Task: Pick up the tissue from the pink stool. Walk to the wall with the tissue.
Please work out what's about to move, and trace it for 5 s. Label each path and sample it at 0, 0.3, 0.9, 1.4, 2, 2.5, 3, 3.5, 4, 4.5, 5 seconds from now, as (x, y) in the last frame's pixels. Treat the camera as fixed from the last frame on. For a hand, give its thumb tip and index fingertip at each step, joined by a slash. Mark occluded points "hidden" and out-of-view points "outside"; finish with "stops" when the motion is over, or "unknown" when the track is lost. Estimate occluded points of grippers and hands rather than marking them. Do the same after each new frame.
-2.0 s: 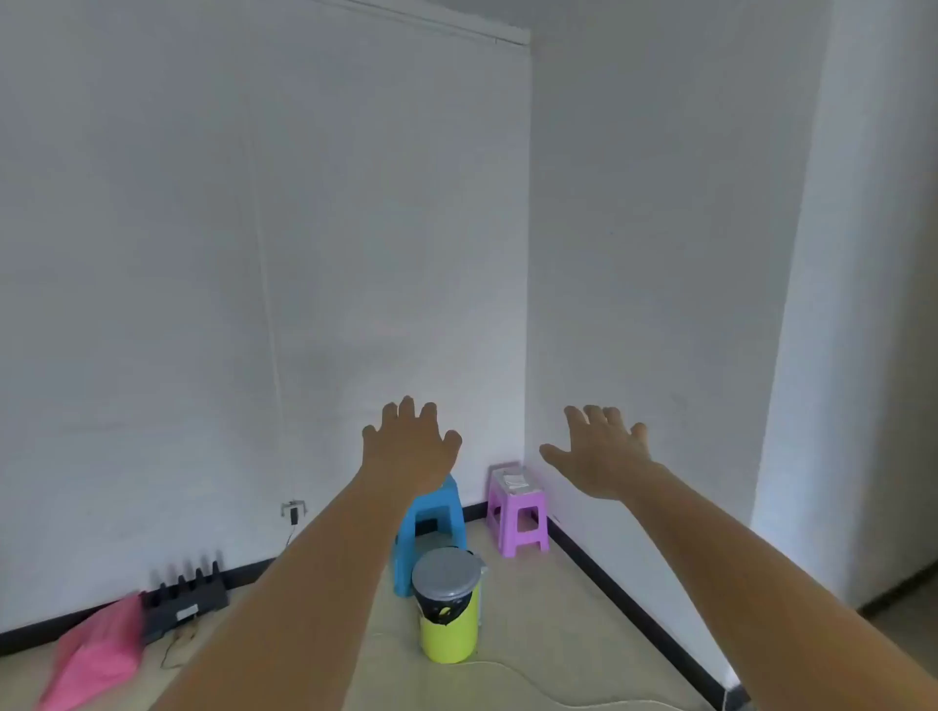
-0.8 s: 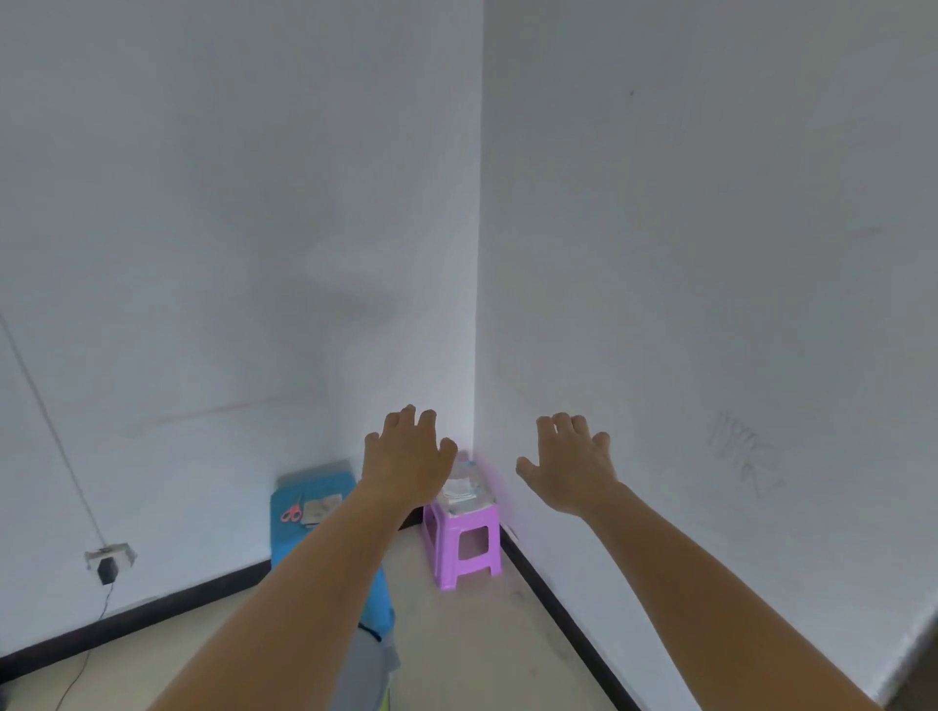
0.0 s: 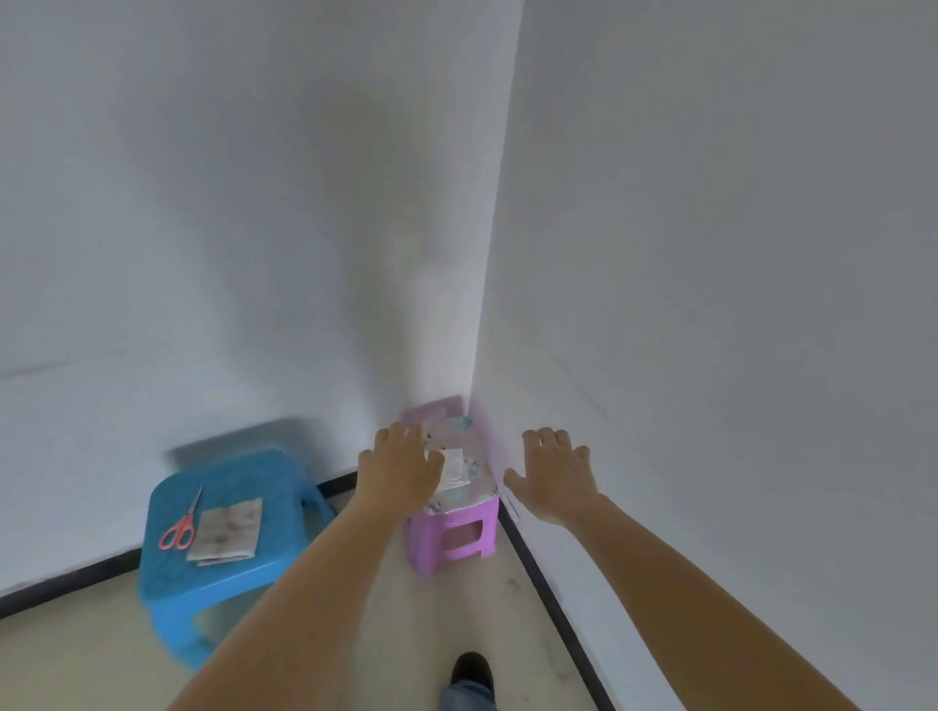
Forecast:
white tissue: (453, 468) (453, 468) (453, 468) (446, 476) (530, 433) (702, 581) outside hidden hidden hidden hidden
left hand: (431, 444)/(421, 423) (429, 436)/(421, 428) (428, 476)/(418, 458) (435, 485)/(440, 480) (521, 412)/(523, 427) (687, 534)/(701, 543) outside unknown
right hand: (510, 464)/(526, 436) (489, 427)/(498, 419) (460, 472)/(467, 471) (453, 471)/(454, 471) (537, 420)/(539, 416) (713, 594)/(716, 579) unknown

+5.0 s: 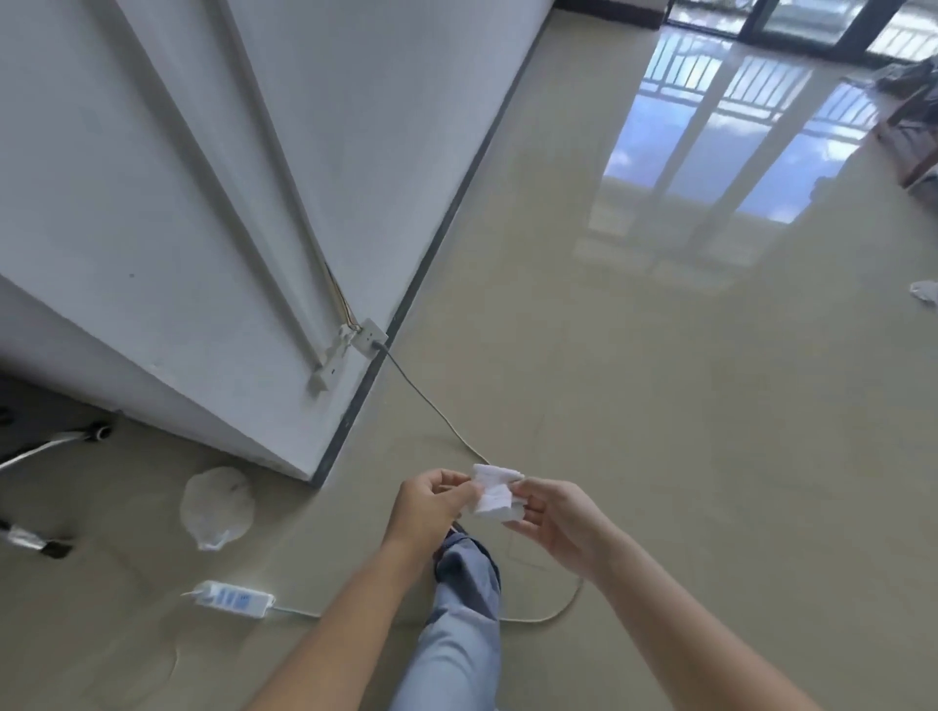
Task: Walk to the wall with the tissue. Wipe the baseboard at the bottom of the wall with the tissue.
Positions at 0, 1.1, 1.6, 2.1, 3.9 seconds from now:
white tissue: (497, 493) (394, 437) (342, 481) (325, 473) (348, 430)
left hand: (477, 490)/(473, 489) (349, 458)/(339, 465) (327, 473)/(304, 472) (321, 468)/(305, 465) (323, 464)/(303, 480)
right hand: (511, 494)/(493, 490) (394, 434)/(399, 433) (344, 477)/(345, 483) (329, 468)/(323, 472) (351, 427)/(347, 430)

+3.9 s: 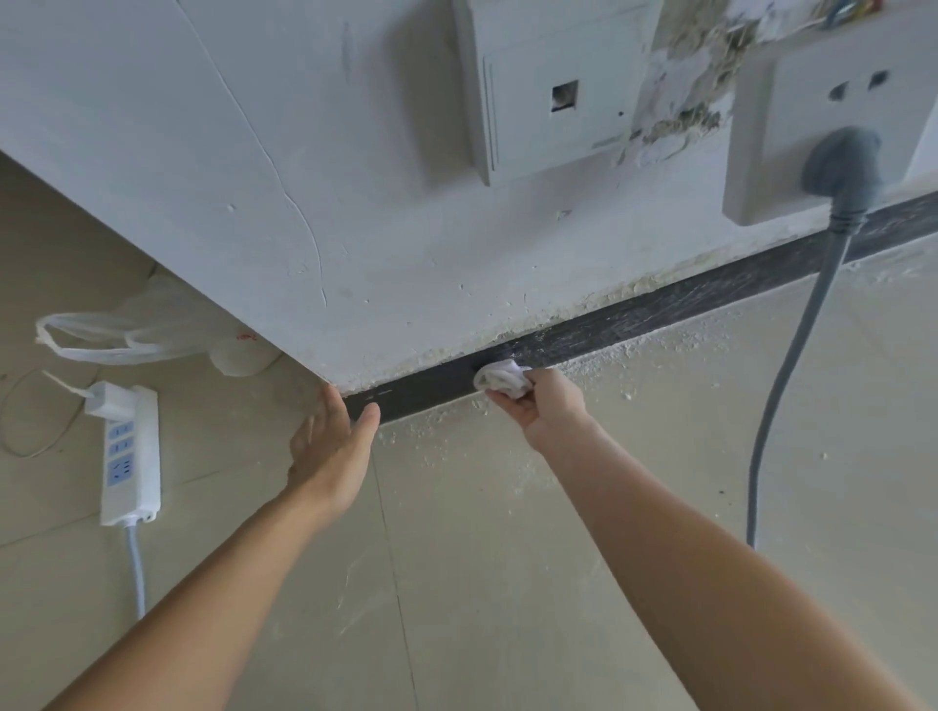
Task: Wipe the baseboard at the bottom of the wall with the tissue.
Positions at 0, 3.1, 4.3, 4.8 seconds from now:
white tissue: (501, 378) (600, 360) (686, 301) (588, 347)
left hand: (369, 398)/(329, 388) (434, 333)/(502, 295) (508, 307)/(572, 252) (498, 303)/(567, 245)
right hand: (512, 380)/(500, 376) (611, 369)/(607, 362) (697, 303)/(693, 296) (615, 336)/(604, 345)

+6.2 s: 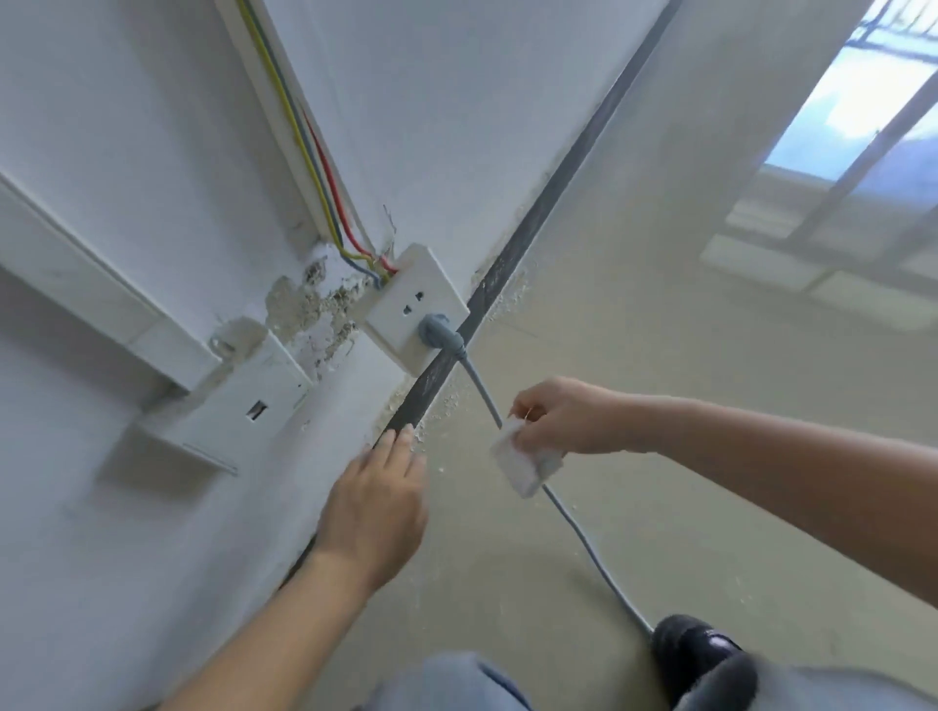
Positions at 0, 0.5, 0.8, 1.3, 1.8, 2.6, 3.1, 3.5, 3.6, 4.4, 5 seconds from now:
white tissue: (523, 459) (604, 247) (570, 240) (495, 387) (440, 448) (457, 365) (423, 427) (461, 339) (477, 324) (462, 324) (470, 350)
left hand: (406, 497)/(407, 478) (539, 297)/(528, 309) (512, 267)/(497, 264) (450, 351)/(437, 291) (429, 367)/(418, 322) (418, 378)/(418, 319) unknown
right hand: (519, 437)/(512, 442) (594, 231)/(600, 230) (569, 234)/(582, 224) (488, 374)/(491, 379) (441, 434)/(434, 447) (465, 353)/(457, 357) (432, 418)/(420, 426) (467, 343)/(457, 338) (483, 325)/(469, 322) (473, 328)/(456, 325) (479, 343)/(468, 354)

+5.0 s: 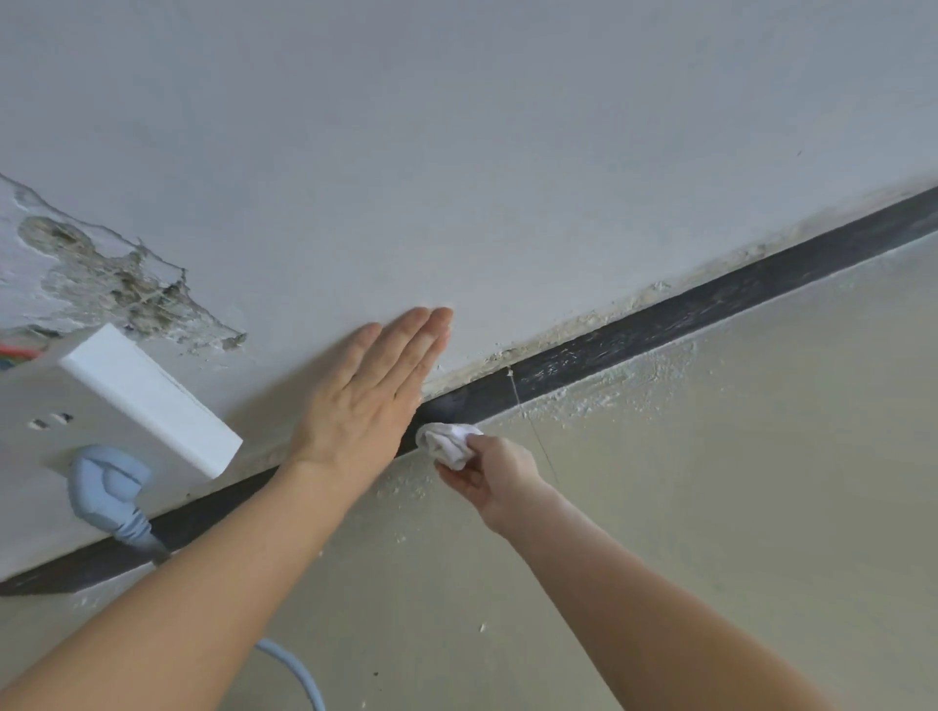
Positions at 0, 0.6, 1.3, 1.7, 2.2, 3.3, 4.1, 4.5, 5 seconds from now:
white tissue: (447, 443) (619, 370) (618, 353) (451, 453) (559, 389) (637, 348) (580, 351) (744, 305) (558, 375)
left hand: (417, 387)/(443, 326) (429, 389)/(446, 324) (431, 393)/(450, 324) (432, 393)/(449, 323) (433, 385)/(444, 315) (539, 304)/(594, 248) (526, 295)/(601, 252) (505, 299)/(596, 252) (531, 289)/(606, 246)
right hand: (459, 444)/(446, 443) (636, 377)/(620, 376) (625, 359)/(625, 347) (458, 450)/(453, 449) (570, 384)/(575, 378) (655, 341)/(662, 328) (597, 342)/(579, 337) (762, 306)/(745, 302) (577, 368)/(562, 366)

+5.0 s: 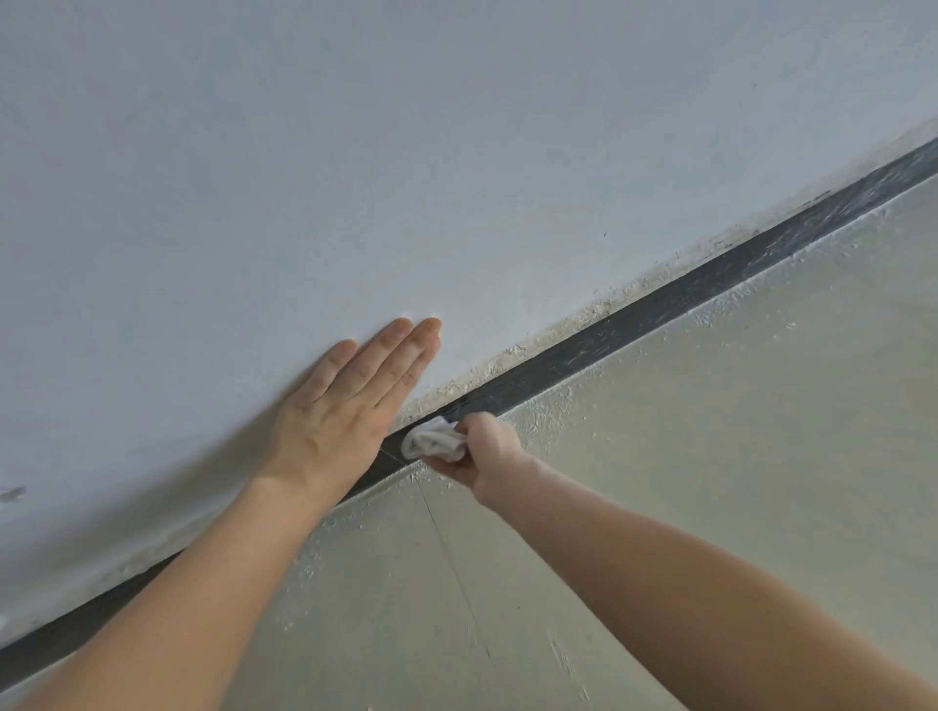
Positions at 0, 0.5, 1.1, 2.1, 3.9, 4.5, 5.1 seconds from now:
white tissue: (434, 440) (558, 397) (525, 393) (691, 319) (715, 339) (675, 324) (811, 260)
left hand: (364, 384)/(433, 335) (360, 382)/(434, 334) (388, 377)/(452, 322) (497, 330)/(552, 271) (548, 330)/(609, 275) (746, 166)/(847, 82) (775, 156)/(856, 77)
right hand: (449, 433)/(440, 428) (578, 393)/(563, 394) (533, 399)/(527, 388) (707, 318)/(699, 314) (733, 331)/(722, 329) (691, 326)/(679, 325) (826, 263)/(815, 258)

